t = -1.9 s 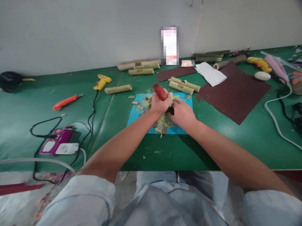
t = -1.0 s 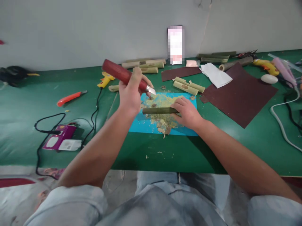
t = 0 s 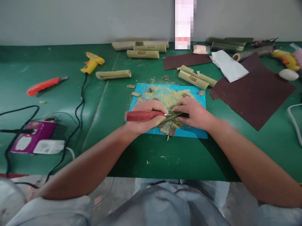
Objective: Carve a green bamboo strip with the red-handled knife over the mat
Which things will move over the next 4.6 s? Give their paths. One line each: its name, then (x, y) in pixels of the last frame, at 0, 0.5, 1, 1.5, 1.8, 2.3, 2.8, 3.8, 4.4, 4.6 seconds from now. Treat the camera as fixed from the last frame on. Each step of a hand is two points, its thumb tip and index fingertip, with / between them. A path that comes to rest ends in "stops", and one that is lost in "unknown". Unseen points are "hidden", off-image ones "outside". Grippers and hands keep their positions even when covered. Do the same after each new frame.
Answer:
red-handled carving knife: (147, 116) (147, 115) (147, 117) (147, 119) (147, 118) (143, 118) (138, 118) hidden (122, 109) (122, 108)
dark green bamboo strip: (172, 117) (172, 117) (171, 117) (171, 116) (171, 117) (169, 117) (168, 118) (165, 111) stops
left hand: (166, 116)/(168, 116) (165, 115)/(168, 116) (166, 116)/(169, 117) (167, 116)/(171, 118) (166, 114)/(170, 117) (163, 115)/(166, 117) (160, 114)/(162, 119) unknown
right hand: (175, 118)/(172, 115) (175, 118)/(172, 115) (175, 117)/(173, 116) (174, 118)/(173, 116) (173, 118)/(173, 116) (173, 118)/(173, 116) (173, 118)/(173, 116) (176, 112)/(173, 108) stops

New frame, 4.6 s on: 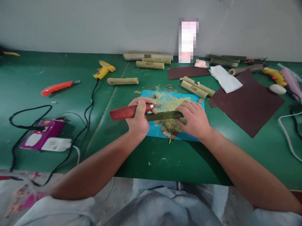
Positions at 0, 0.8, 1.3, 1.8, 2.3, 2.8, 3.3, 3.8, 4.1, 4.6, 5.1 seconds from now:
red-handled carving knife: (133, 111) (138, 113) (141, 112) (152, 116) (154, 114) (154, 113) (156, 110) (153, 110) (151, 110) (150, 112) (149, 112)
dark green bamboo strip: (166, 116) (167, 116) (168, 117) (173, 118) (173, 119) (172, 119) (170, 119) stops
left hand: (143, 101)/(152, 105) (150, 105)/(158, 108) (158, 108)/(161, 108) (167, 116)/(169, 115) (170, 117)/(171, 114) (169, 115)/(170, 113) (171, 114)/(172, 114) (170, 112)/(168, 115) (171, 112)/(165, 116) (167, 112)/(165, 116) (167, 112)/(165, 116)

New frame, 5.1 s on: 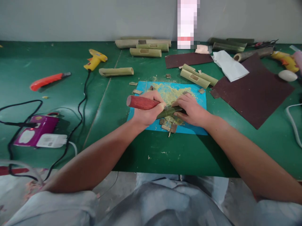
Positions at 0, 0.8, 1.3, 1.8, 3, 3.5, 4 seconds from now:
red-handled carving knife: (146, 104) (150, 105) (151, 106) (153, 103) (152, 104) (152, 104) (144, 100)
left hand: (165, 103)/(163, 109) (165, 103)/(168, 105) (167, 106)/(170, 107) (171, 106)/(172, 107) (169, 105)/(172, 106) (172, 108)/(172, 108) (166, 102)/(162, 109)

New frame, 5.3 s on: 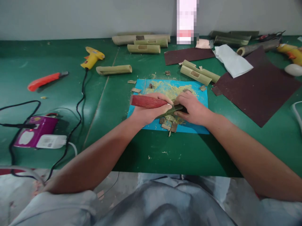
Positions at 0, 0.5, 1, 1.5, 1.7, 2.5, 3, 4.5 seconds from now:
red-handled carving knife: (151, 102) (143, 99) (149, 102) (148, 103) (146, 100) (151, 104) (149, 100) (145, 100)
left hand: (171, 106)/(171, 105) (166, 103)/(162, 109) (170, 104)/(170, 106) (169, 104)/(168, 108) (166, 103)/(164, 108) (168, 105)/(172, 106) (169, 104)/(168, 108) (166, 102)/(165, 108)

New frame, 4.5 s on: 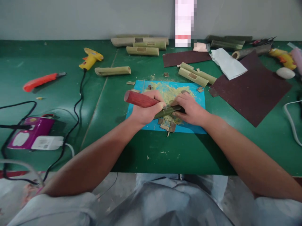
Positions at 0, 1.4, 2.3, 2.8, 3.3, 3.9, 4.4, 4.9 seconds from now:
red-handled carving knife: (144, 100) (142, 100) (146, 94) (147, 95) (147, 96) (144, 97) (137, 95) (139, 99)
left hand: (164, 103)/(163, 108) (162, 101)/(162, 107) (163, 97)/(160, 100) (168, 100)/(162, 100) (164, 102)/(164, 101) (164, 100)/(162, 101) (157, 93)/(155, 96) (160, 95)/(158, 98)
right hand: (172, 113)/(173, 109) (172, 113)/(172, 109) (173, 113)/(171, 109) (172, 113)/(171, 109) (172, 113)/(171, 108) (172, 113)/(172, 108) (168, 111)/(167, 112) (170, 106)/(173, 109)

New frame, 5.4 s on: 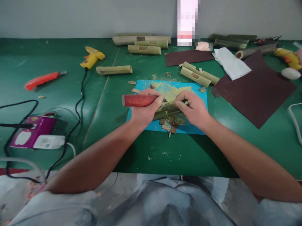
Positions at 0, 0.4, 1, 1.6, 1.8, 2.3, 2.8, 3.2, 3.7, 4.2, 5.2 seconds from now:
red-handled carving knife: (143, 101) (145, 101) (142, 102) (149, 107) (151, 107) (152, 109) (153, 110) (153, 110) (154, 109) (153, 109) (148, 109)
left hand: (164, 96)/(163, 99) (164, 97)/(164, 100) (163, 97)/(163, 100) (169, 106)/(171, 105) (171, 109)/(171, 106) (170, 113)/(173, 109) (173, 112)/(173, 110) (170, 112)/(173, 109) (170, 112)/(173, 109) (169, 110)/(173, 109) (168, 108)/(168, 112)
right hand: (175, 101)/(178, 105) (181, 92)/(186, 98) (203, 81)/(201, 84) (179, 111)/(178, 106) (178, 112)/(177, 110) (180, 114)/(178, 111) (179, 115)/(178, 112) (179, 115)/(178, 112) (177, 114)/(176, 110) stops

